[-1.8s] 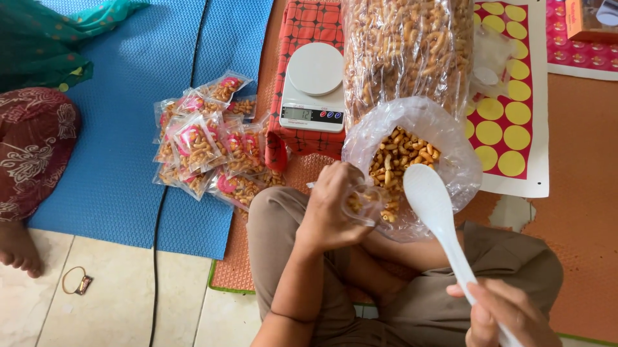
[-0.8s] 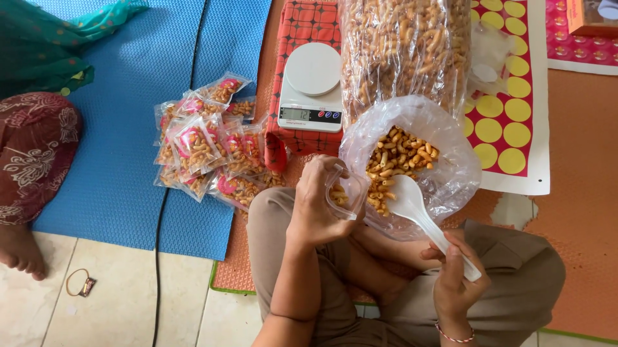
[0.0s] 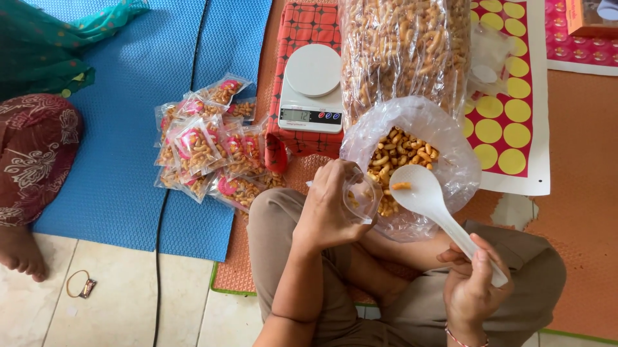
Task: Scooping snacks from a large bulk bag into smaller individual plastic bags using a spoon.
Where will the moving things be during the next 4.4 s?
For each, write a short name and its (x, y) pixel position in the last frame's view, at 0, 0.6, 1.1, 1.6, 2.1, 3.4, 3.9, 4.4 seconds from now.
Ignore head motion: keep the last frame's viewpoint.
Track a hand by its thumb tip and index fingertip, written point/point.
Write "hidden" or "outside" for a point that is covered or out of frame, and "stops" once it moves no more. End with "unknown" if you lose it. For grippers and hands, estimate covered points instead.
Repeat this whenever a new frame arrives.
white plastic spoon: (442, 218) (423, 216) (469, 223) (438, 238) (411, 220) (425, 218) (450, 222) (432, 239)
small clear snack pouch with pink label: (355, 198) (357, 195) (369, 198) (377, 197) (338, 201) (350, 192) (356, 196) (370, 196)
left hand: (371, 210)/(360, 172) (371, 209)/(359, 165) (387, 207)/(369, 175) (393, 203)/(375, 175) (363, 216)/(348, 182) (368, 200)/(350, 157) (373, 202)/(355, 172) (380, 210)/(370, 173)
right hand: (481, 255)/(476, 236) (450, 243)/(444, 228) (521, 270)/(517, 254) (466, 307)/(467, 294) (417, 245)/(419, 232) (455, 248)/(449, 232) (499, 264)/(490, 244) (463, 310)/(464, 290)

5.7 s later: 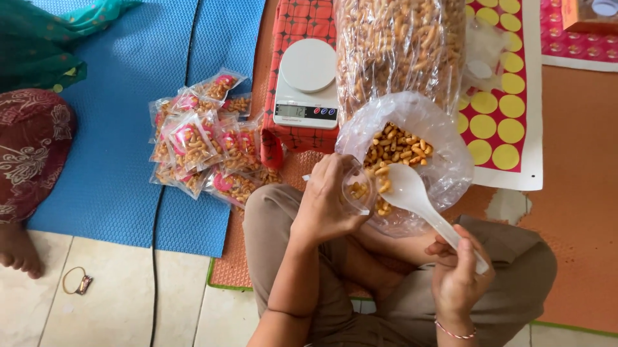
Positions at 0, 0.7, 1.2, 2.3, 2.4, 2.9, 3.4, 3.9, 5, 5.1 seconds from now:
white plastic spoon: (428, 212) (436, 243) (404, 215) (396, 234) (396, 234) (396, 234) (396, 234) (400, 206) (435, 239) (433, 238)
small clear snack pouch with pink label: (355, 189) (378, 195) (365, 196) (416, 195) (418, 194) (389, 200) (353, 193) (363, 191) (377, 196) (375, 196)
left hand: (369, 200)/(356, 162) (389, 209)/(379, 168) (383, 210)/(365, 170) (390, 215)/(384, 162) (392, 214)/(384, 156) (400, 224)/(392, 164) (362, 213)/(356, 167) (371, 212)/(364, 165) (388, 212)/(376, 172) (384, 217)/(377, 167)
right hand: (465, 243)/(459, 228) (466, 301)/(463, 281) (406, 237)/(409, 221) (449, 208)/(456, 206) (455, 202)/(461, 201) (390, 229)/(394, 221) (455, 226)/(450, 217) (396, 232)/(406, 219) (460, 295)/(465, 282) (455, 300)/(463, 294)

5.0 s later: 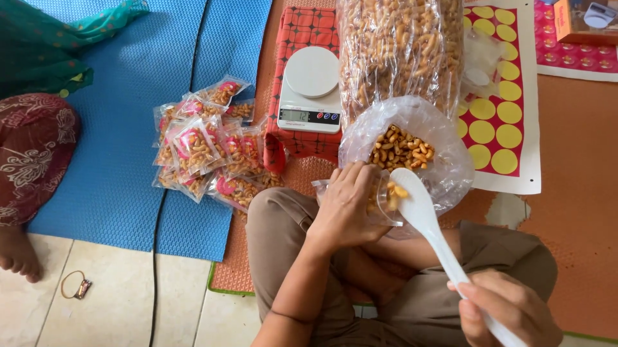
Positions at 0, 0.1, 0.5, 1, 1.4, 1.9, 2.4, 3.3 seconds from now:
white plastic spoon: (437, 241) (435, 240) (416, 226) (422, 219) (422, 213) (436, 216) (448, 240) (407, 214)
small clear snack pouch with pink label: (380, 199) (378, 199) (363, 190) (361, 189) (359, 188) (358, 189) (376, 198) (347, 185)
left hand: (391, 215)/(379, 175) (387, 219)/(380, 170) (372, 206)/(358, 157) (370, 209)/(357, 155) (366, 208)/(358, 155) (365, 209)/(356, 154) (392, 221)/(379, 165) (364, 196)/(341, 143)
right hand: (462, 297)/(467, 285) (458, 303)/(465, 296) (418, 248)/(421, 237) (437, 245)/(440, 234) (441, 240)/(443, 226) (464, 251)/(463, 234) (479, 300)/(484, 286) (420, 239)/(418, 230)

